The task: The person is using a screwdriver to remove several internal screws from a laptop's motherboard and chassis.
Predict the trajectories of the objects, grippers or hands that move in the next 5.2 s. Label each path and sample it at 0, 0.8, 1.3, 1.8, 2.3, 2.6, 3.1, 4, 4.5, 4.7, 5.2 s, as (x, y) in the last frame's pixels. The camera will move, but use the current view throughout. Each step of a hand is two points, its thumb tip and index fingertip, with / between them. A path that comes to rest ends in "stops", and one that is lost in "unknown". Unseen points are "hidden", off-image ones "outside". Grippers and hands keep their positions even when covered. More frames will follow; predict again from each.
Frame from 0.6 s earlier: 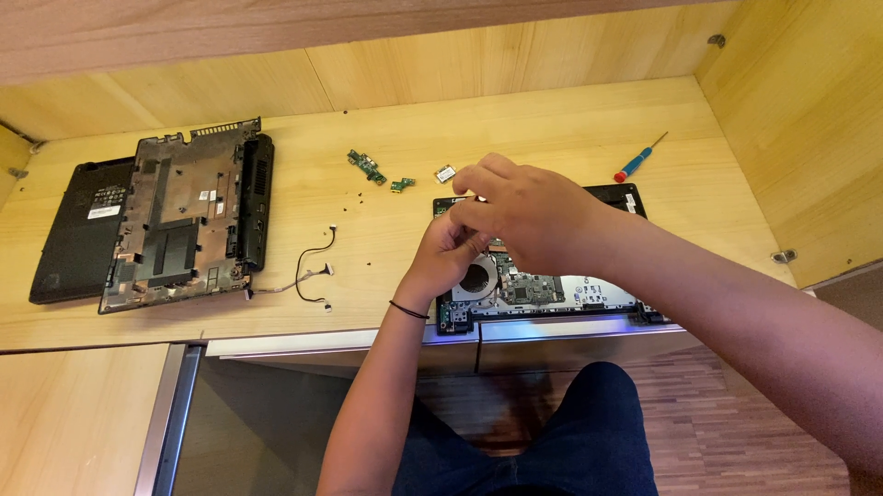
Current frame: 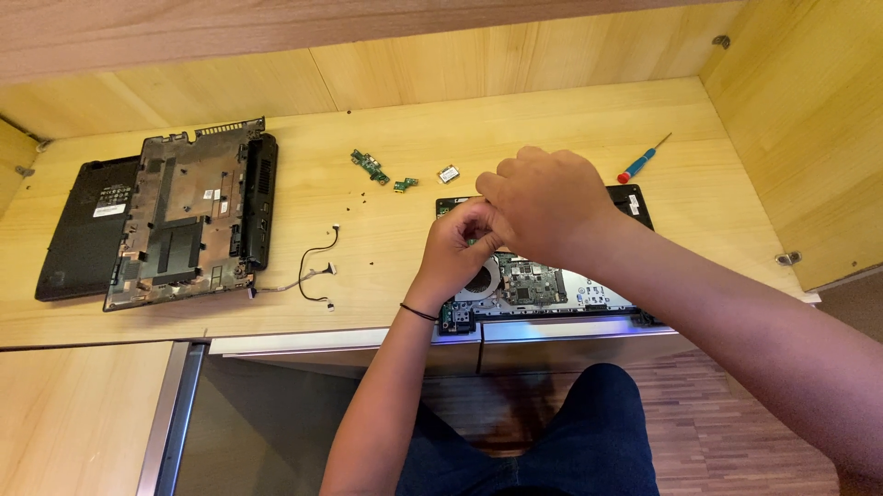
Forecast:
red-handled screwdriver: hidden (507, 223) (559, 230) (556, 231) (548, 230) (543, 226) (535, 224) (534, 224) (636, 265) stops
left hand: (510, 232)/(503, 229) (506, 234)/(502, 198) (475, 250)/(483, 233) (473, 257)/(483, 243) (472, 258)/(483, 245) (472, 259)/(483, 245) (471, 259)/(481, 246) (476, 258)/(479, 248) (400, 251)/(404, 250) (396, 255)/(405, 255) (456, 308)/(464, 253)
right hand: (489, 211)/(502, 197) (516, 214)/(515, 212) (588, 212)/(581, 209) (588, 210)/(580, 211) (572, 208)/(566, 210) (563, 205)/(558, 206) (548, 199)/(545, 203) (563, 199)/(554, 203) (679, 251)/(672, 245) (686, 252)/(681, 243) (685, 253)/(681, 248)

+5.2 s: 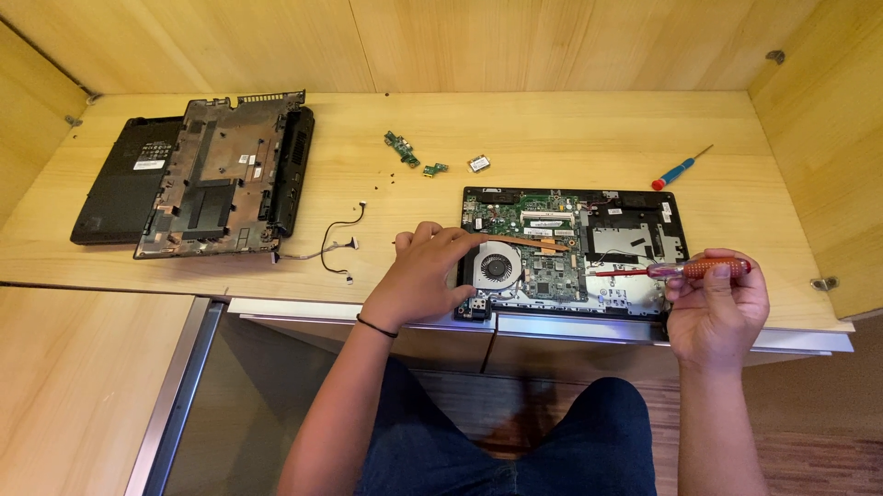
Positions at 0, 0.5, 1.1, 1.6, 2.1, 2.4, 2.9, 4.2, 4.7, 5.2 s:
red-handled screwdriver: (671, 271) (666, 272) (660, 272) (668, 271) (669, 271) (665, 272) (664, 271) (727, 228) stops
cooling fan with copper heat pipe: (497, 266) (501, 261) (455, 257) (482, 260) (494, 268) (493, 271) (497, 270) (466, 240) (468, 253) (474, 258)
left hand: (474, 294)/(488, 240) (478, 288)/(487, 249) (436, 288)/(430, 253) (461, 290)/(456, 243) (477, 295)/(461, 256) (487, 258)/(481, 233) (497, 230)/(503, 234) (470, 221)/(482, 207) (468, 228)/(478, 211) (465, 227)/(476, 211)
right hand: (718, 261)/(713, 257) (710, 265)/(708, 259) (703, 264)/(702, 257) (714, 266)/(711, 260) (712, 267)/(712, 261) (708, 269)/(708, 262) (707, 267)/(708, 260) (665, 253)/(660, 245) (502, 243)/(500, 238) (516, 238)/(509, 243)

